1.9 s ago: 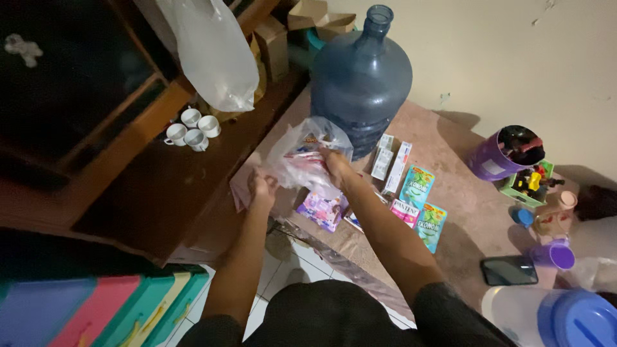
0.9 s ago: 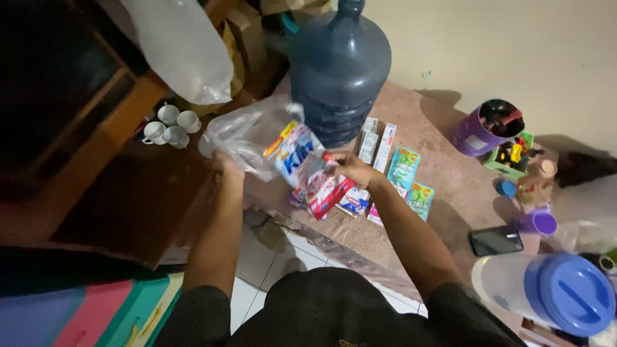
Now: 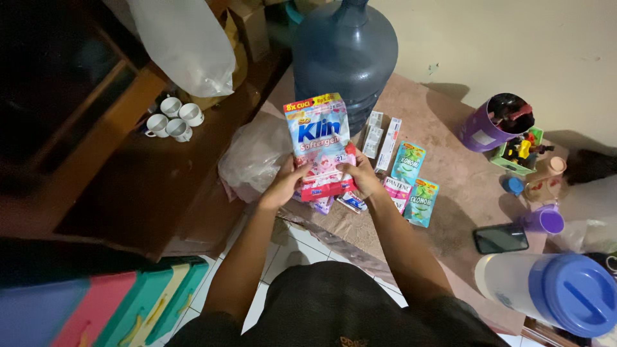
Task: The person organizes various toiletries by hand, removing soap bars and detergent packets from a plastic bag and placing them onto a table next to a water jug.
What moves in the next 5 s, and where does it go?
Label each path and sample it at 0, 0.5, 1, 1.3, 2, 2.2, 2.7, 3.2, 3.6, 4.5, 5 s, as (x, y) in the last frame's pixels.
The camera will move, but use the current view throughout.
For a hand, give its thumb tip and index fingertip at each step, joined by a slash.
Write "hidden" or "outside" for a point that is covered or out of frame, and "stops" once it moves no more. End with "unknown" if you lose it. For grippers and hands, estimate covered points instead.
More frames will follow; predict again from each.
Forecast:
pink and blue So Klin Softergent packet: (320, 147) (354, 162) (376, 180) (380, 185) (419, 220) (406, 240) (322, 201) (338, 223) (393, 238) (479, 229) (373, 186)
white and blue Nuvo soap box: (355, 198) (355, 198) (355, 198) (355, 198) (355, 198) (355, 198) (355, 198) (355, 198) hidden hidden (365, 185)
left hand: (302, 163)/(309, 159) (317, 160)/(315, 154) (323, 158)/(319, 151) (324, 162)/(319, 153) (341, 188)/(335, 171) (322, 176)/(313, 160) (300, 169)/(298, 168) (309, 177)/(306, 178) (342, 195)/(340, 180) (354, 192)/(348, 174) (309, 180)/(306, 162)
right hand: (339, 168)/(336, 149) (339, 163)/(346, 161) (345, 164)/(349, 161) (347, 172)/(358, 154) (345, 177)/(340, 176) (336, 184)/(333, 176) (325, 174)/(323, 168) (328, 181)/(337, 163) (349, 175)/(346, 179) (378, 203)/(381, 185) (371, 197)/(370, 187)

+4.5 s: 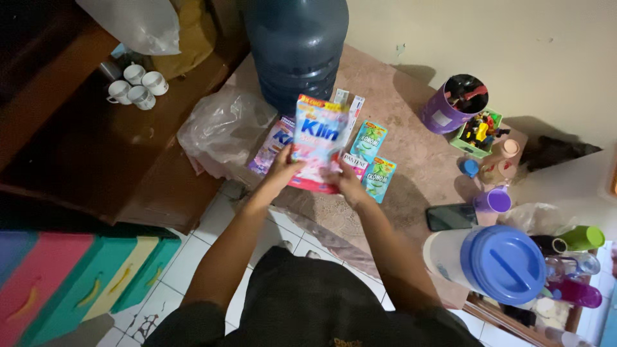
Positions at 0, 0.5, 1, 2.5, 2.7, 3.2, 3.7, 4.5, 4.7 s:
clear plastic bag: (224, 130) (224, 130) (224, 130) (224, 130) (224, 130) (221, 133) (259, 107) (245, 102) (262, 105)
pink and blue So Klin Softergent packet: (318, 144) (275, 135) (269, 141) (228, 147) stops
purple So Klin detergent packet: (273, 147) (273, 147) (273, 147) (267, 120) (284, 128) (304, 134) (252, 144) (310, 116) (336, 95)
white and blue Nuvo soap box: hidden (311, 151) (295, 139) (253, 130) stops
left hand: (304, 163)/(301, 147) (269, 154)/(267, 137) (264, 153)/(262, 151) (246, 125)/(243, 121) (258, 130)/(259, 127) (213, 131)/(208, 119) (246, 105)/(246, 104) (246, 98)/(250, 81) (243, 111)/(239, 91)
right hand: (328, 175)/(333, 159) (326, 171)/(327, 163) (304, 165)/(308, 157) (279, 147)/(276, 144) (284, 140)/(286, 139) (303, 147)/(305, 147) (264, 151)/(262, 137) (311, 127)/(312, 125) (329, 108)/(330, 108)

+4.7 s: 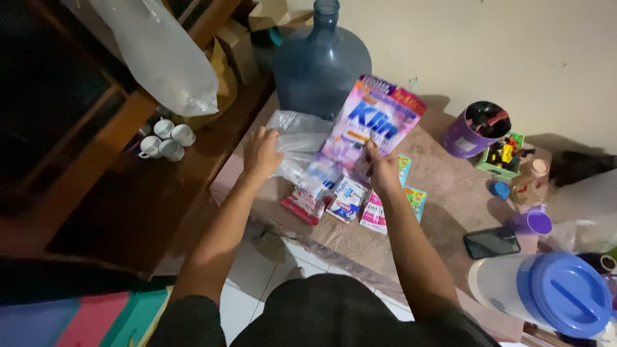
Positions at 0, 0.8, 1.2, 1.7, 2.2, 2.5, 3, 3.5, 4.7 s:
clear plastic bag: (299, 145) (328, 164) (322, 167) (321, 163) (322, 162) (318, 165) (304, 152) (301, 163) (304, 153)
purple So Klin detergent packet: (371, 128) (338, 164) (334, 171) (347, 160) (328, 165) (319, 164) (307, 156) (297, 162) (301, 158)
left hand: (281, 152)/(277, 134) (303, 132)/(312, 117) (306, 139)/(309, 129) (302, 197)/(306, 194) (292, 147)/(313, 150) (289, 146)/(313, 144) (262, 151)/(286, 141) (264, 170)/(280, 164) (265, 142)/(267, 140)
right hand: (368, 143)/(368, 142) (347, 179)/(346, 174) (349, 171)/(351, 164) (357, 158)/(356, 160) (336, 170)/(333, 171) (329, 170)/(332, 162) (343, 174)/(339, 171) (337, 146)/(336, 146) (347, 129)/(351, 117)

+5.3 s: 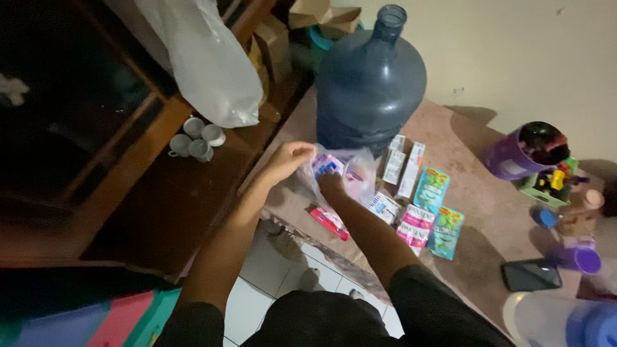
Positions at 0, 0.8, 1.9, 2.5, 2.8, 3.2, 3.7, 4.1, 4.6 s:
clear plastic bag: (337, 173) (350, 186) (362, 185) (354, 181) (346, 184) (342, 181) (323, 170) (314, 175) (314, 178)
pink and blue So Klin Softergent packet: (330, 220) (330, 220) (330, 220) (330, 220) (330, 220) (330, 220) (330, 220) (352, 200) (350, 194)
purple So Klin detergent packet: (335, 172) (330, 178) (361, 189) (349, 182) (347, 185) (341, 182) (318, 179) (318, 180) (315, 183)
left hand: (312, 154)/(314, 149) (316, 162)/(325, 170) (341, 187)/(318, 155) (291, 157)/(294, 152) (297, 163)/(301, 160) (289, 158)/(295, 159) (265, 158)/(274, 152) (282, 174)/(274, 162) (293, 187)/(268, 163)
right hand: (319, 179)/(319, 171) (335, 192)/(334, 183) (387, 182)/(395, 174) (398, 151)/(396, 145) (387, 163)/(385, 164) (379, 160)/(379, 162) (372, 151)/(376, 143) (346, 211)/(349, 205) (336, 218)/(331, 198)

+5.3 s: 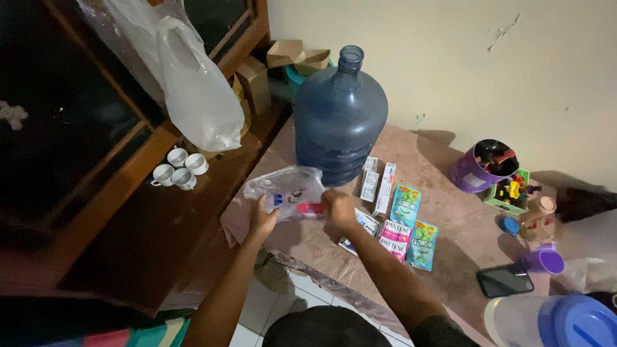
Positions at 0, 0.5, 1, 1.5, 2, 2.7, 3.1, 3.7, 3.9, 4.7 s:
clear plastic bag: (284, 191) (287, 197) (287, 197) (287, 197) (287, 197) (287, 197) (287, 197) (295, 198) stops
pink and blue So Klin Softergent packet: (310, 206) (328, 210) (356, 183) (352, 188) (355, 186) (377, 196) (361, 200) (328, 175) (302, 169) (301, 195)
left hand: (281, 207)/(266, 189) (292, 189)/(323, 202) (309, 202)/(314, 170) (313, 186)/(315, 178) (314, 183)/(315, 175) (340, 218)/(331, 192) (338, 203)/(326, 175) (286, 184)/(272, 181) (265, 185)/(244, 184) (265, 179)/(268, 180)
right hand: (328, 207)/(326, 204) (340, 202)/(339, 199) (360, 196)/(361, 164) (341, 189)/(343, 180) (353, 185)/(349, 187) (361, 186)/(344, 184) (341, 198)/(326, 189) (342, 184)/(338, 177) (324, 171)/(316, 164) (310, 195)/(306, 195)

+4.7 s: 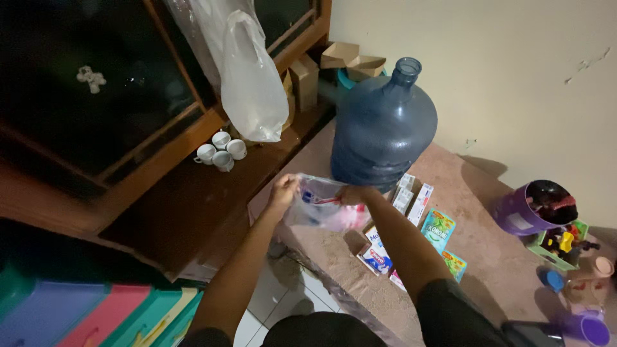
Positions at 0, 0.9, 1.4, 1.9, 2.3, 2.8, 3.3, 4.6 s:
clear plastic bag: (323, 204) (339, 198) (357, 206) (388, 220) (366, 230) stops
pink and blue So Klin Softergent packet: (333, 207) (349, 203) (384, 219) (395, 245) stops
purple So Klin detergent packet: (310, 200) (322, 206) (340, 201) (333, 195) (333, 195) hidden hidden hidden
white and blue Nuvo soap box: (379, 244) (379, 244) (379, 244) (395, 243) (397, 248) (395, 241) (404, 226) (392, 235)
left hand: (297, 180)/(299, 182) (301, 170)/(303, 168) (317, 182)/(308, 172) (354, 219)/(353, 197) (360, 238)/(360, 227) (369, 226)/(372, 219) (373, 218)/(366, 196) (370, 227)/(369, 201)
right hand: (338, 204)/(334, 203) (370, 217)/(374, 179) (379, 212)/(377, 203) (376, 270)/(389, 240) (382, 261)/(390, 241) (384, 240)/(390, 221) (392, 223)/(399, 211) (382, 227)/(379, 212)

